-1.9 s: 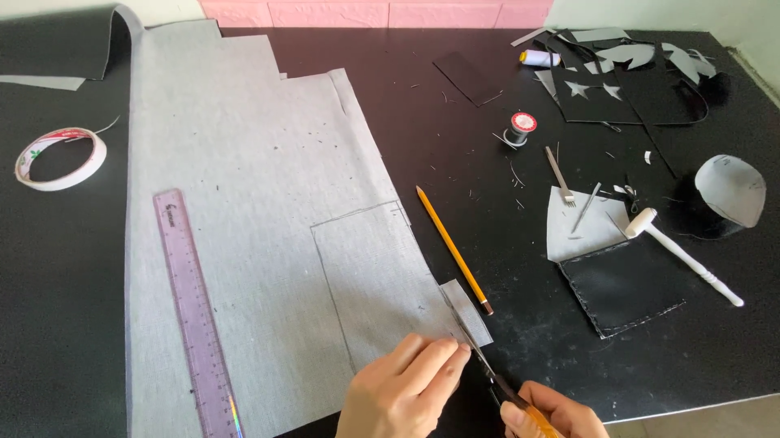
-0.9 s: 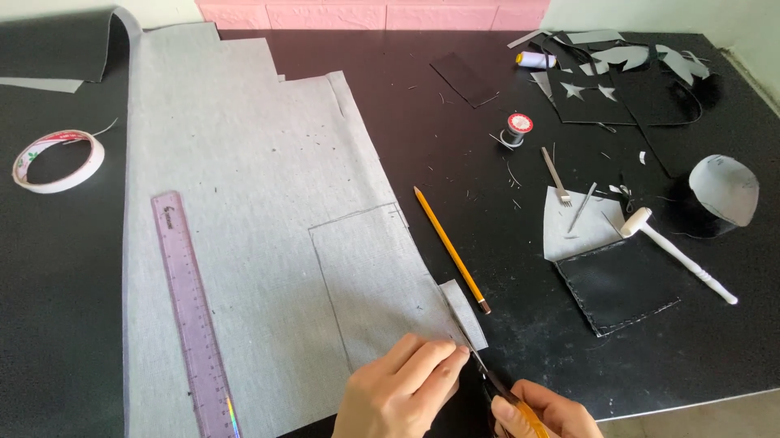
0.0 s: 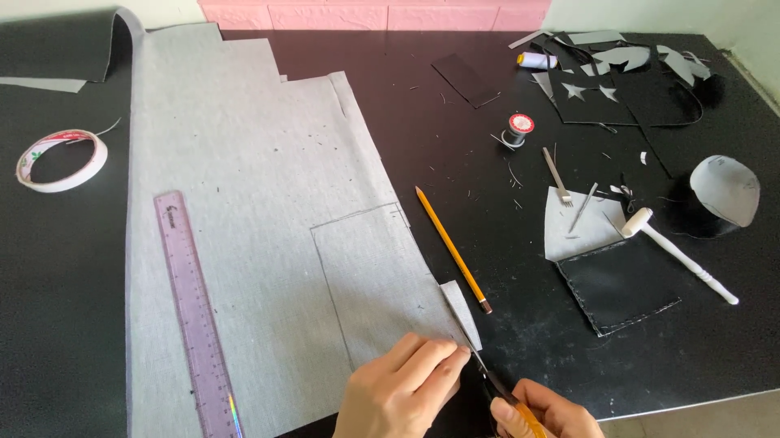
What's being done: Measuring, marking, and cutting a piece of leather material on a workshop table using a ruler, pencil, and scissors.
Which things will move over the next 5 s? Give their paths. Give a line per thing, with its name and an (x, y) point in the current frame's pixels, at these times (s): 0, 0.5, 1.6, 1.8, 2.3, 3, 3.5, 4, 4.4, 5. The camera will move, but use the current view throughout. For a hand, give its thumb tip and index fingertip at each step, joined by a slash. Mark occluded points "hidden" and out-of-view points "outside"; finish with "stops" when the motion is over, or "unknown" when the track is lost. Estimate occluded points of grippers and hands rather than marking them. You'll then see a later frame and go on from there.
orange-handled scissors: (492, 381) (489, 376) (490, 375) (489, 374) (487, 371) (485, 366) (485, 367) (484, 361) stops
left hand: (451, 351)/(456, 362) (450, 350)/(455, 367) (455, 359)/(458, 372) (451, 357)/(456, 374) (455, 359)/(459, 374) (459, 366)/(462, 376) (458, 363)/(463, 374) (463, 368)/(463, 380) stops
right hand: (487, 400)/(499, 417) (486, 392)/(495, 412) (484, 393)/(494, 412) (484, 394)/(502, 414) (487, 389)/(493, 403) (486, 386)/(496, 404) (485, 386)/(499, 406) (485, 378)/(490, 392) (487, 381)/(492, 397) (487, 371)/(490, 388)

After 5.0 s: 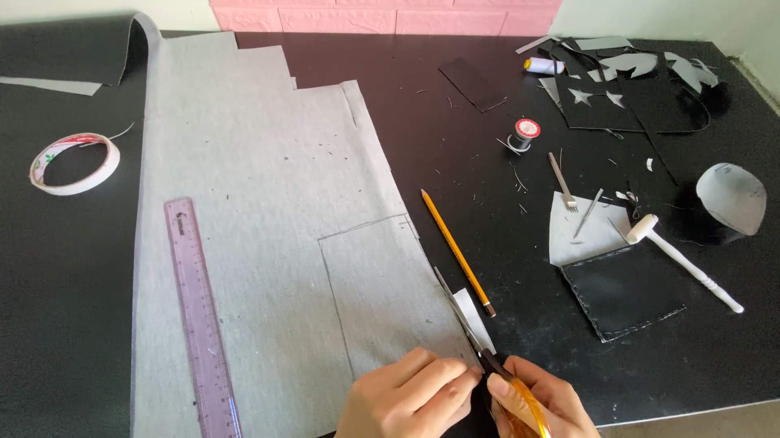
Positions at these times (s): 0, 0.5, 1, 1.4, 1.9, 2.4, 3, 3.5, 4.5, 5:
orange-handled scissors: (489, 359) (490, 359) (502, 356) (554, 347) (629, 324) (619, 341) (594, 336) (581, 336) (477, 310) (454, 293)
large grey-backed leather sheet: (275, 238) (275, 239) (276, 239) (281, 234) (281, 234) (288, 235) (265, 214) (264, 215) (272, 234) (268, 238)
purple plastic ruler: (202, 319) (202, 319) (202, 319) (202, 319) (202, 319) (202, 319) (202, 319) (230, 295) (221, 310) (221, 310)
left hand: (472, 374)/(472, 381) (468, 369)/(470, 380) (472, 380)/(475, 377) (478, 398)/(466, 400) (403, 393)/(401, 359) (439, 390)/(434, 327) (348, 321)/(319, 243) (286, 296)/(281, 277) (437, 374)/(458, 329) (447, 374)/(457, 333)
right hand: (490, 374)/(492, 390) (491, 374)/(493, 390) (506, 370)/(504, 388) (567, 368)/(553, 369) (585, 359)/(592, 352) (584, 377)/(570, 358) (565, 379)/(551, 352) (555, 380)/(541, 364) (470, 312)/(483, 364) (447, 287)/(474, 338)

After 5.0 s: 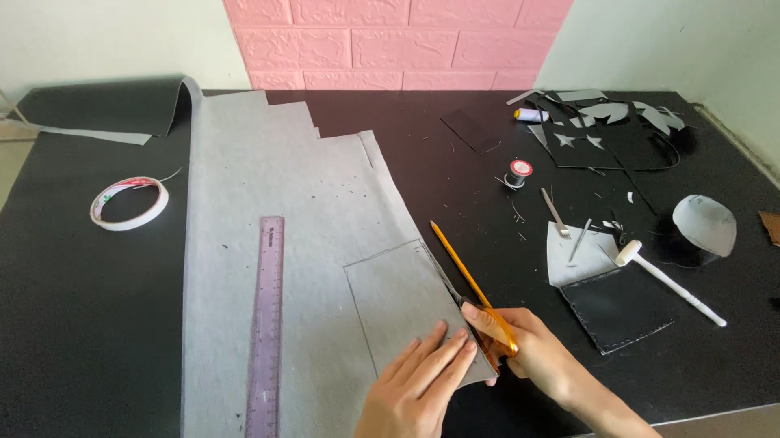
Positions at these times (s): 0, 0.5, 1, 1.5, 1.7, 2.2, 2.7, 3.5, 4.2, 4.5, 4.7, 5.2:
right hand: (463, 304)/(489, 350) (464, 310)/(487, 358) (471, 315)/(498, 364) (462, 313)/(487, 362) (462, 316)/(483, 361) (460, 321)/(463, 360) (461, 323)/(471, 363) (461, 324)/(471, 363) (459, 322)/(475, 362) (460, 323)/(472, 363) (459, 323)/(473, 363) (454, 317)/(490, 355)

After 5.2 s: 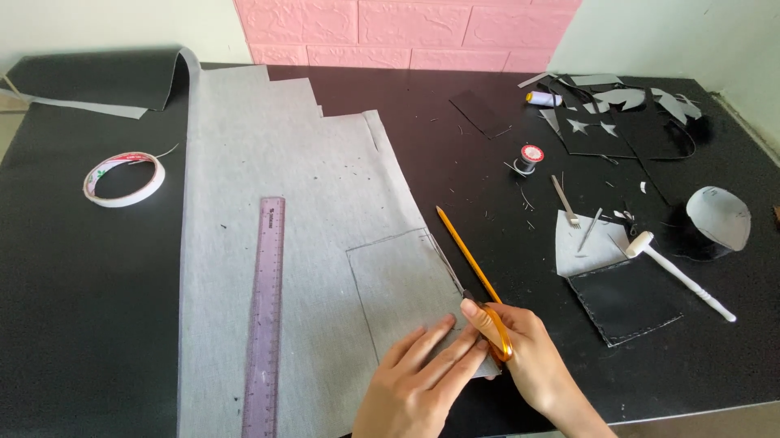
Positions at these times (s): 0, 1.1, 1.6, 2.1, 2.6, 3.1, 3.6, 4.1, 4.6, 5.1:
right hand: (461, 304)/(497, 343) (463, 301)/(494, 339) (463, 300)/(494, 339) (465, 303)/(490, 342) (462, 295)/(491, 333) (459, 298)/(494, 334) (457, 298)/(493, 334) (457, 289)/(493, 326) stops

